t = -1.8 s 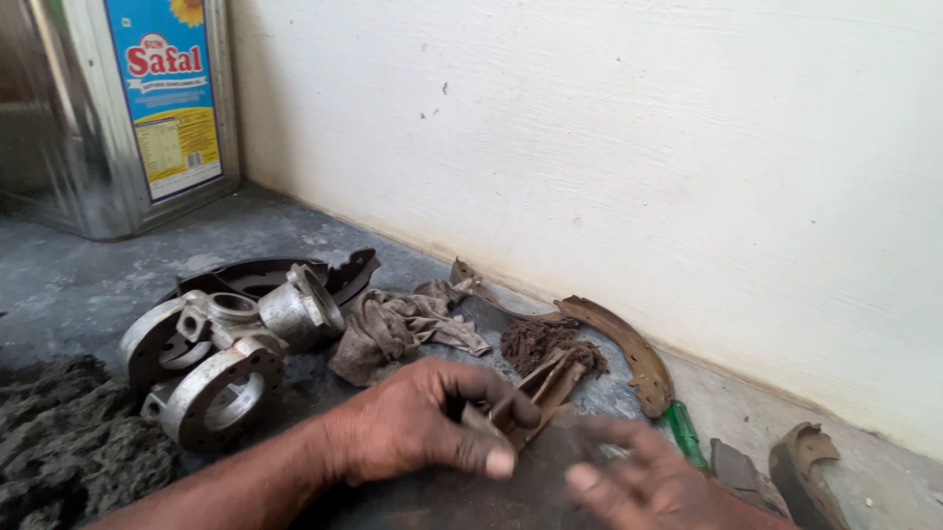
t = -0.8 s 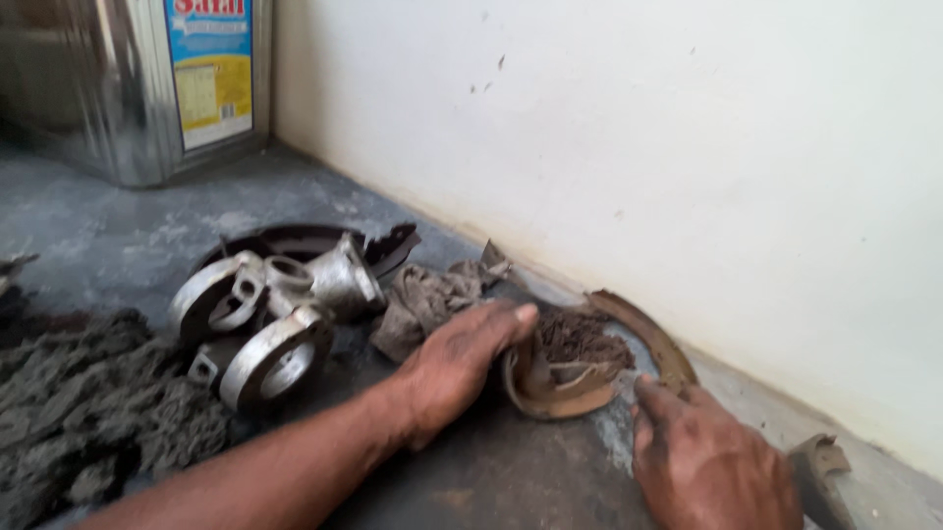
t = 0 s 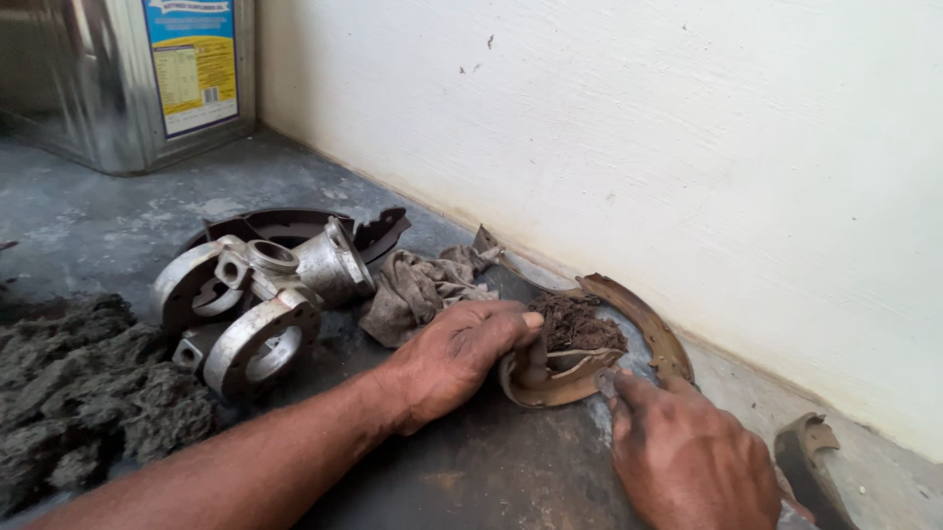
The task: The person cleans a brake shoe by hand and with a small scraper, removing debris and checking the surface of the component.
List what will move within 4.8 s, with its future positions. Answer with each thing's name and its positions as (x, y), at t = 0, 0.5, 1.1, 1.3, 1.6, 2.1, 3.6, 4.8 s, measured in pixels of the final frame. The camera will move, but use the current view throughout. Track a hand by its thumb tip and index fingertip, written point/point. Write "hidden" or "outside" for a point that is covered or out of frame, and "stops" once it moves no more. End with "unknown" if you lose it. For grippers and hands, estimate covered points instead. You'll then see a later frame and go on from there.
flat metal hacksaw-blade scraper: (609, 387) (584, 400) (572, 411) (586, 402) (584, 400) (556, 408) (557, 415) (579, 412)
right hand: (617, 412)/(619, 391) (604, 419)/(601, 398) (593, 429)/(590, 409) (593, 428)/(586, 406) (591, 429)/(591, 410) (577, 431)/(578, 413) (568, 438)/(569, 423) (610, 428)/(599, 412)

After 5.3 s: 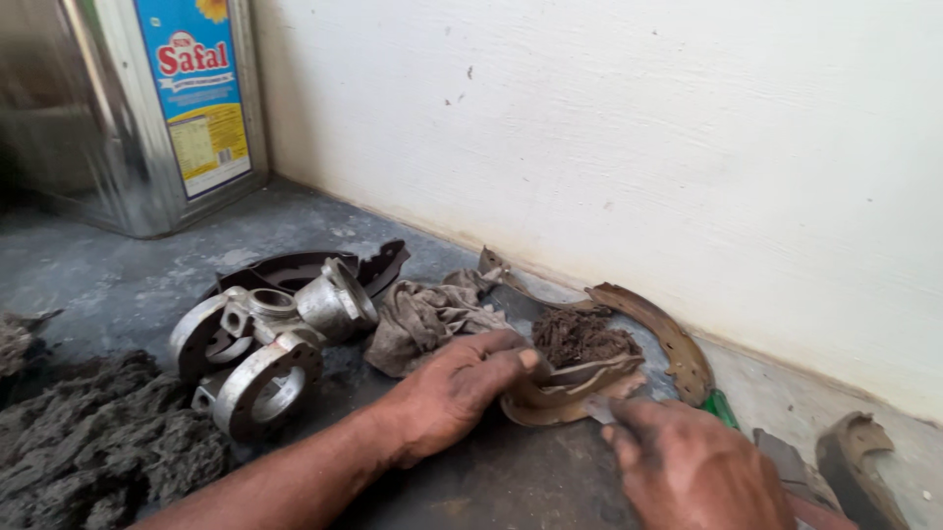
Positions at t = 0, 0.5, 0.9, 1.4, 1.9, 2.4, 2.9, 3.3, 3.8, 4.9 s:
rusty curved brake shoe: (569, 396) (594, 379) (592, 381) (599, 380) (600, 385) (597, 389) (591, 384) (579, 386) (583, 387) (593, 380)
flat metal hacksaw-blade scraper: (601, 411) (610, 398) (602, 411) (578, 428) outside outside outside outside outside outside
left hand: (533, 357)/(536, 378) (556, 432)/(543, 405) (559, 437)/(544, 413) (551, 423)/(543, 410) (548, 415)/(545, 412) (538, 413)/(538, 402) (524, 405)/(524, 383) (525, 462)/(530, 407) (535, 491)/(549, 412) (543, 490)/(550, 406)
right hand: (617, 438)/(612, 419) (629, 429)/(628, 403) (625, 439)/(615, 416) (602, 455)/(601, 425) (613, 453)/(606, 430) (610, 455)/(603, 440) (606, 462)/(598, 446) (627, 449)/(619, 432) (593, 470)/(585, 452) (582, 489)/(586, 474)

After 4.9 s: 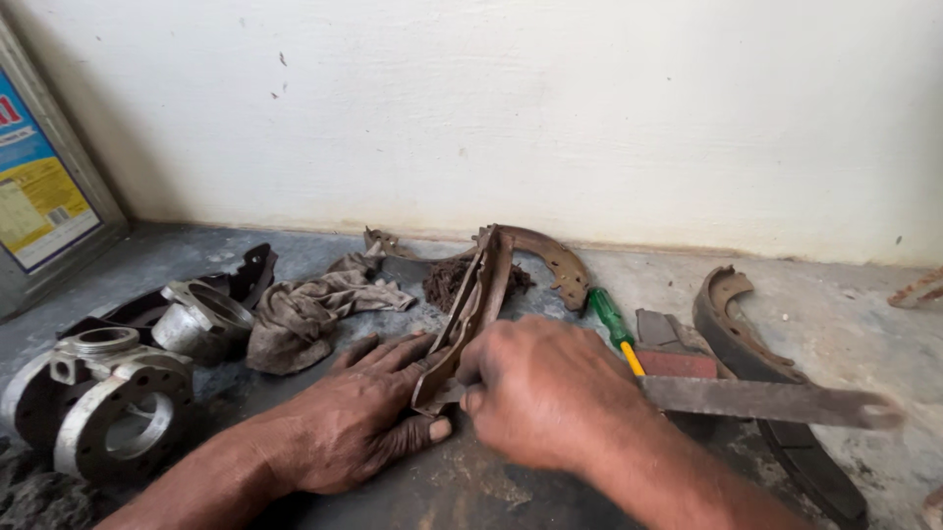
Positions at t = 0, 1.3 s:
rusty curved brake shoe: (471, 317) (455, 302)
flat metal hacksaw-blade scraper: (678, 395) (665, 422)
left hand: (444, 431)/(447, 355) (440, 406)/(455, 369)
right hand: (470, 415)/(479, 402) (472, 393)/(473, 372)

